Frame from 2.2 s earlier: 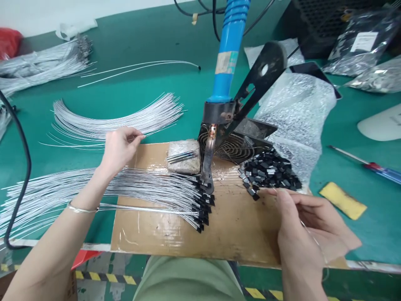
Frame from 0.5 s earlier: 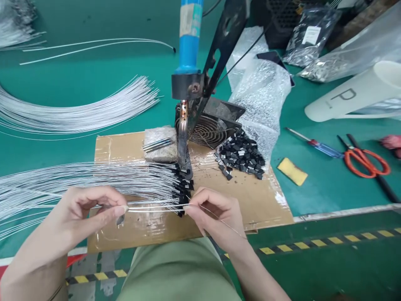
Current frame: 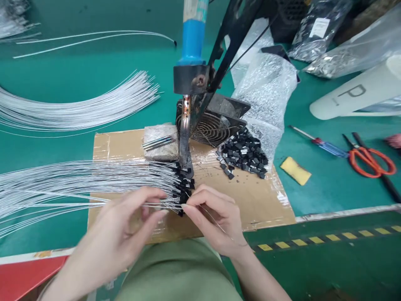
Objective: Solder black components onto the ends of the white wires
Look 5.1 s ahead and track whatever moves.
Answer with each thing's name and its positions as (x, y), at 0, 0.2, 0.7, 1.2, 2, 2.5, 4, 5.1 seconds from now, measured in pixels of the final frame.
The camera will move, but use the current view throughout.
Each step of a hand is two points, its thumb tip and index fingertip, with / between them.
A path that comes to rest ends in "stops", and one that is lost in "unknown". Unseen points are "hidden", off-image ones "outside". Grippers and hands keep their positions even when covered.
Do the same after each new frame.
small bunch of white wires: (85, 198) (92, 202) (100, 195) (100, 194) (100, 194) (100, 196) (102, 197) (107, 195)
thin silver solder wire: (214, 220) (218, 218) (223, 204) (221, 205) (223, 200) (221, 203) (223, 199) (222, 203)
left hand: (161, 214)/(166, 196) (182, 208)/(183, 216) (180, 194)/(177, 204) (180, 193)/(179, 205) (180, 196)/(180, 206) (180, 190)/(181, 199) (179, 195)/(179, 201) (180, 189)/(180, 194)
right hand: (186, 207)/(189, 218) (189, 206)/(189, 215) (215, 181)/(193, 190) (190, 194)/(186, 193) (193, 193)/(190, 197) (193, 189)/(188, 192) (193, 191)/(191, 199) (198, 188)/(190, 188)

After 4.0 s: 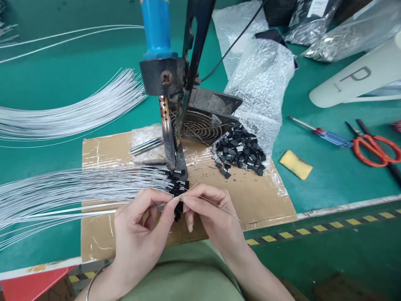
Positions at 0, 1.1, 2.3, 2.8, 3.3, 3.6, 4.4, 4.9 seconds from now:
thin silver solder wire: (216, 206) (216, 210) (229, 202) (220, 205) (219, 204) (216, 203) (216, 211) (214, 203)
small black component: hidden hidden (197, 190) (180, 191) (179, 190) (179, 188) (176, 177) (174, 174)
left hand: (171, 201)/(172, 208) (172, 196)/(172, 201) (170, 191)/(168, 195) (174, 193)/(173, 198) (172, 192)/(172, 196) (172, 188)/(170, 192) (168, 179)/(167, 184) (166, 173)/(165, 178)
right hand: (185, 198)/(183, 206) (190, 194)/(182, 194) (198, 185)/(192, 182) (182, 188)/(177, 187) (184, 187)/(177, 186) (207, 186)/(193, 166) (187, 188)/(192, 197) (185, 183)/(193, 192)

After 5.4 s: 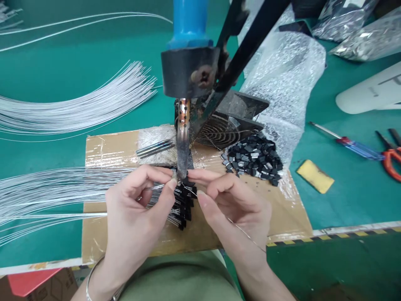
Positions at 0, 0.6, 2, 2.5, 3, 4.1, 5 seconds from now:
small bunch of white wires: (85, 216) (83, 217) (81, 219) (79, 220) stops
thin silver solder wire: (231, 221) (231, 222) (231, 225) (230, 226) (224, 231) (221, 234) (220, 235)
left hand: (174, 181)/(175, 186) (173, 181)/(173, 187) (175, 184)/(173, 189) (176, 183)/(174, 190) (173, 184)/(172, 191) (172, 187)/(172, 192) (172, 187)/(173, 194)
right hand: (196, 193)/(206, 206) (196, 194)/(205, 208) (194, 193)/(203, 207) (194, 193)/(200, 206) (193, 198)/(197, 207) (191, 198)/(193, 203) (190, 199)/(192, 203)

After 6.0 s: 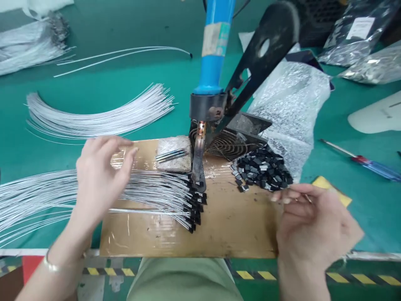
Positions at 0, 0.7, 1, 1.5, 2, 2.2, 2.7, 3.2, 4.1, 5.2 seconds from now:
small bunch of white wires: hidden (107, 116) (73, 124) (102, 188) (102, 204) (105, 210) (113, 207) (116, 204) stops
thin silver solder wire: (311, 203) (303, 203) (301, 203) (236, 235) (231, 235) (228, 237) (247, 211) (236, 226) (235, 223) (237, 221)
left hand: (137, 151)/(134, 148) (111, 115)/(108, 114) (97, 120)/(94, 125) (140, 208)/(135, 217) (160, 216)/(161, 213) (184, 218)/(190, 218) (188, 206)/(184, 214) (191, 207)/(193, 214) (193, 207)/(193, 217) (190, 205)/(190, 211)
right hand: (319, 186)/(295, 191) (297, 181)/(279, 186) (298, 182)/(278, 188) (208, 218)/(208, 230) (198, 218)/(204, 232) (198, 216)/(200, 226) (257, 195)/(215, 199) (200, 208)/(198, 211) (200, 208)/(198, 209) (203, 204)/(199, 208)

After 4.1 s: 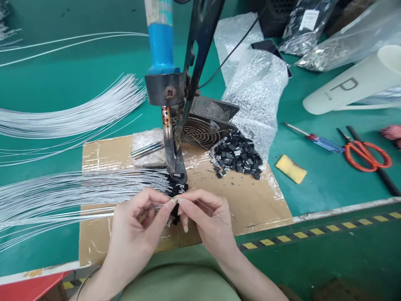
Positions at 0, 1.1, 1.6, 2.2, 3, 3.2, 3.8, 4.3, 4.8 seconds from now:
thin silver solder wire: (212, 210) (213, 208) (213, 208) (212, 209) (214, 208) (214, 209) (247, 203) (253, 206) (234, 207)
small black component: hidden hidden hidden hidden hidden hidden hidden (217, 180) (201, 190)
left hand: (173, 201)/(174, 211) (171, 200)/(171, 206) (169, 196)/(170, 202) (169, 200)/(170, 204) (170, 201)/(170, 205) (171, 199)/(170, 204) (169, 199)/(169, 199) (169, 198)/(170, 201) (167, 196)/(167, 199)
right hand: (179, 201)/(177, 203) (181, 197)/(178, 201) (184, 195)/(175, 194) (179, 199)/(177, 199) (183, 197)/(180, 200) (182, 197)/(178, 199) (219, 175)/(220, 177) (217, 181)/(217, 181) (202, 187)/(198, 185)

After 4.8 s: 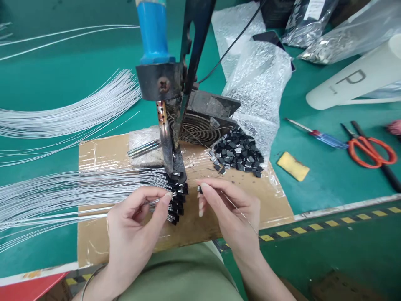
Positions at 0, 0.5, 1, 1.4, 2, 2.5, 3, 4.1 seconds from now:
thin silver solder wire: (235, 207) (219, 213) (221, 214) (218, 211) (213, 215) (212, 209) stops
small black component: (200, 190) (177, 195) (178, 191) (176, 188) (173, 180) (173, 177) stops
left hand: (165, 196)/(166, 200) (169, 198)/(173, 202) (171, 195)/(173, 201) (170, 189)/(169, 195) (167, 182)/(166, 187) (166, 178)/(164, 183) stops
right hand: (202, 186)/(197, 185) (181, 193)/(174, 188) (198, 190)/(176, 183) (208, 191)/(208, 206) (184, 192)/(189, 203) (182, 188)/(191, 200) stops

